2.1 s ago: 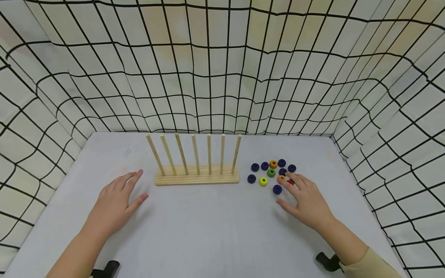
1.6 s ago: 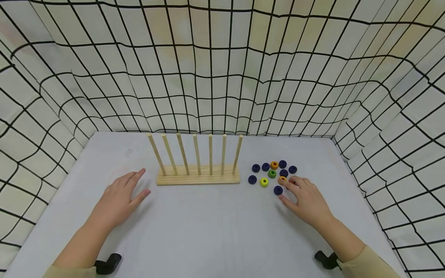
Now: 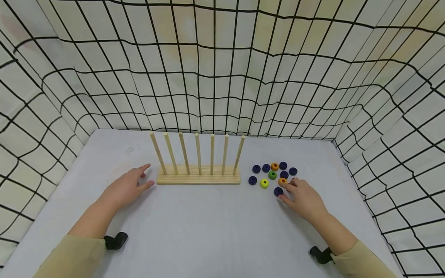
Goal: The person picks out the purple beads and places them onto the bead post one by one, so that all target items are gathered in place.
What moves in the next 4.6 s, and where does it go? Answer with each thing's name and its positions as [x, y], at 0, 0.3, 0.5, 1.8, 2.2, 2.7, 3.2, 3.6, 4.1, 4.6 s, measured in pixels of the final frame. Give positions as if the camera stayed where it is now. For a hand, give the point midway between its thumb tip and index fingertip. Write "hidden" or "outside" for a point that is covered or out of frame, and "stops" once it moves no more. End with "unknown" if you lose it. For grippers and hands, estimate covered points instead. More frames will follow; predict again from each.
purple bead: [278, 192] [278, 192] [278, 192] [278, 192] [278, 191] [279, 191] [279, 187] [280, 186] [277, 182] [275, 178]
left hand: [145, 174] [148, 174] [151, 173] [155, 174] stops
right hand: [270, 192] [271, 192] [271, 192] [269, 192] [269, 193] [270, 192] [270, 190] [271, 187] [268, 184] [267, 180]

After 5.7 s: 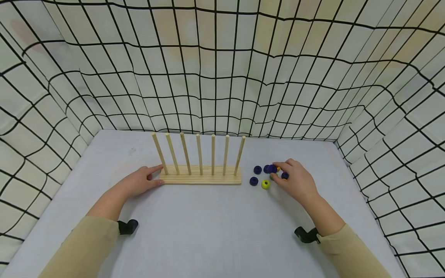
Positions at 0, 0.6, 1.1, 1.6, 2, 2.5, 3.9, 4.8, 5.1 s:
purple bead: [272, 169] [269, 163] [269, 160] [268, 157] [267, 153] [266, 149] [253, 136] [246, 136] [246, 135]
right hand: [263, 170] [261, 164] [261, 161] [259, 158] [258, 154] [258, 151] [244, 138] [239, 137] [238, 137]

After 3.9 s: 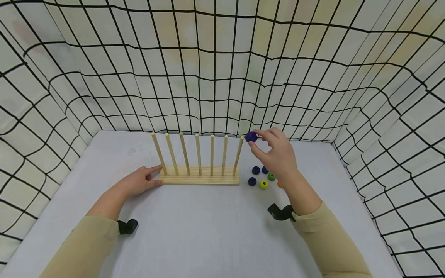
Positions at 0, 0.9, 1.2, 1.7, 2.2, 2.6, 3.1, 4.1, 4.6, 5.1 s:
purple bead: [251, 137] [245, 136] [244, 136] [243, 135] [242, 136] [241, 138] [242, 138] [241, 141] [240, 145] [234, 174]
right hand: [243, 138] [237, 137] [237, 137] [235, 137] [233, 138] [232, 139] [233, 140] [233, 141] [234, 143] [236, 144]

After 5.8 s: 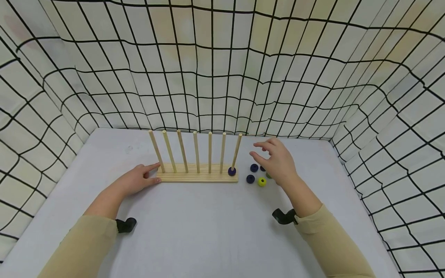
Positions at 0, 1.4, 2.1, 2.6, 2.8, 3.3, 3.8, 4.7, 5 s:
purple bead: [250, 178] [250, 178] [250, 178] [250, 178] [250, 178] [250, 177] [251, 176] [254, 167] [254, 165]
right hand: [244, 151] [243, 176] [242, 179] [242, 179] [242, 179] [242, 179] [243, 176] [246, 169] [246, 166]

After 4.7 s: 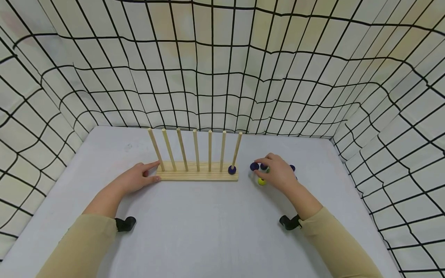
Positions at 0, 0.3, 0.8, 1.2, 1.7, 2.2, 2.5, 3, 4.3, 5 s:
purple bead: [254, 166] [255, 164] [256, 158] [255, 154] [256, 149] [255, 143] [254, 140] [250, 134] [241, 133] [240, 134]
right hand: [246, 168] [246, 165] [247, 160] [247, 156] [247, 150] [246, 145] [245, 141] [241, 135] [233, 133] [231, 135]

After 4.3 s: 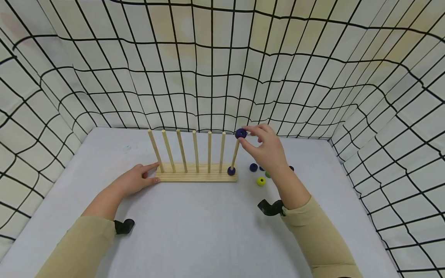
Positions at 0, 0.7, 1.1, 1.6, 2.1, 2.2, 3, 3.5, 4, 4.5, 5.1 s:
purple bead: [241, 134] [240, 135] [239, 136] [239, 138] [239, 139] [239, 139] [232, 168] stops
right hand: [232, 134] [231, 136] [230, 137] [231, 139] [231, 139] [231, 140] [235, 142] [243, 144] [256, 149] [270, 157] [281, 167]

